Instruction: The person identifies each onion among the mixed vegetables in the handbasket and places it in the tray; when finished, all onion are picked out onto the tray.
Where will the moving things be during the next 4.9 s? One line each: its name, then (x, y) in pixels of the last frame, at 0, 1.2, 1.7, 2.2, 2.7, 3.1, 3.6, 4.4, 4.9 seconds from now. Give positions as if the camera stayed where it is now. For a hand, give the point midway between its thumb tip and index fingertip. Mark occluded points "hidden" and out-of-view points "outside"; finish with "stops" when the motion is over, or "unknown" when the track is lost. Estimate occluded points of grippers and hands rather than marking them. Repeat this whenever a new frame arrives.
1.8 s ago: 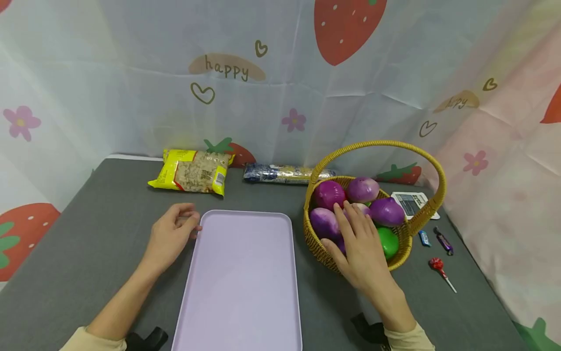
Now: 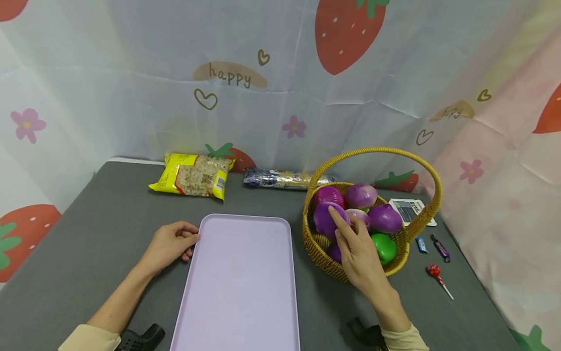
large purple onion: (330, 219) (225, 302) (207, 329) (198, 331) (198, 328) stops
right hand: (325, 218) (228, 293) (213, 315) (203, 321) (203, 322) (205, 319) (205, 319) (311, 221) (338, 218)

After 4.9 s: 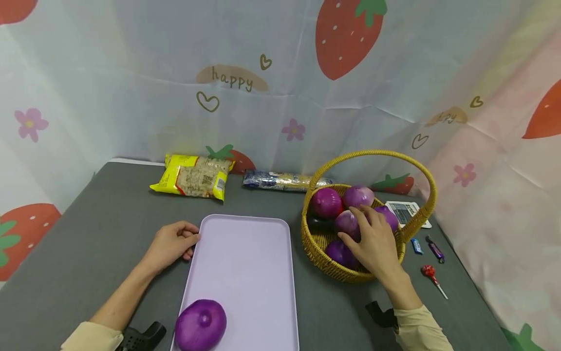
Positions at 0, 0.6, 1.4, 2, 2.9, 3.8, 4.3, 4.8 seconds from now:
white and purple onion: (348, 224) (348, 229) (345, 221) (299, 256) (256, 315) (248, 328) stops
right hand: (337, 218) (338, 220) (337, 220) (296, 253) (260, 309) (245, 323) stops

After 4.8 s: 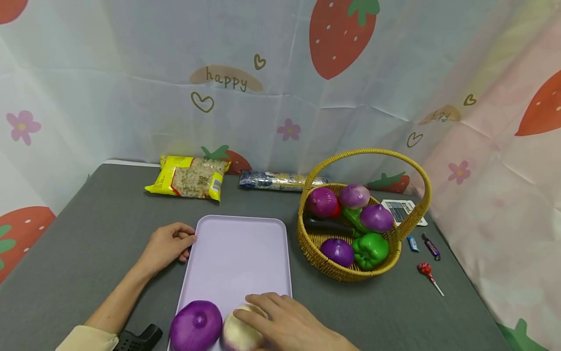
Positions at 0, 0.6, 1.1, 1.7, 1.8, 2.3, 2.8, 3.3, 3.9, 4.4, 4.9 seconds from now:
dark purple onion with pale base: (337, 253) (337, 253) (337, 253) (335, 250) (335, 250) (334, 247) (327, 239) (288, 292) (283, 314) (283, 325) (284, 325)
right hand: (240, 323) (266, 285) (328, 226) (325, 241) (324, 241) (324, 237) (321, 237) (283, 283) (276, 304) (274, 314) (274, 312)

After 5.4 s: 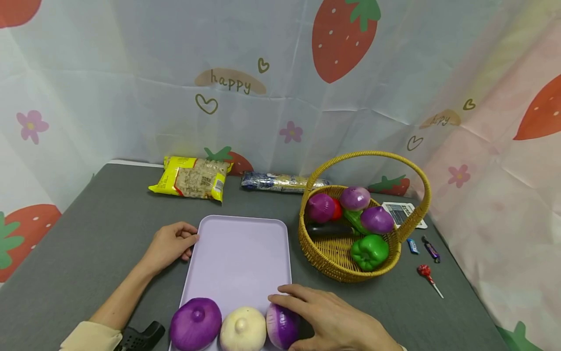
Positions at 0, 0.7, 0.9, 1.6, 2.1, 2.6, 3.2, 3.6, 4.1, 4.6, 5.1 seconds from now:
violet onion: (377, 220) (377, 220) (377, 220) (371, 219) (372, 221) (371, 221) (350, 217) (310, 236) (278, 269) (274, 275) (273, 278)
right hand: (275, 310) (329, 233) (351, 217) (357, 211) (359, 216) (360, 216) (343, 218) (305, 234) (274, 264) (270, 273) (270, 273)

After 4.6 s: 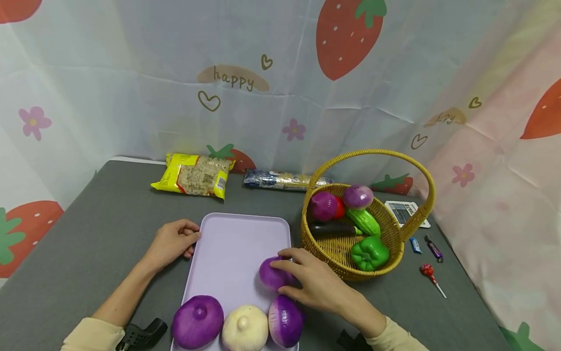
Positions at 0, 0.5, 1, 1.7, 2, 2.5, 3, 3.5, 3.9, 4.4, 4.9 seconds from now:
magenta onion: (323, 206) (323, 206) (323, 206) (323, 206) (323, 206) (323, 206) (323, 206) (320, 205) (318, 210) (321, 214) (286, 234)
right hand: (272, 271) (272, 272) (270, 273) (270, 273) (270, 273) (290, 242) (319, 191) (310, 202) (309, 209) (311, 210) (280, 230)

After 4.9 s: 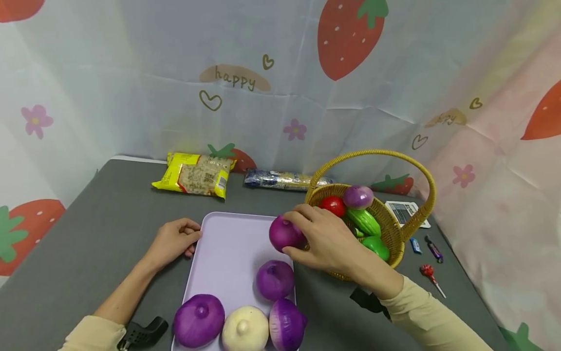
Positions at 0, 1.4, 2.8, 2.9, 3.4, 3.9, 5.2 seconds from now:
magenta onion: (287, 234) (231, 275) (235, 285) stops
right hand: (281, 230) (233, 269) (235, 271) (235, 271) (236, 270) (285, 222) (336, 194)

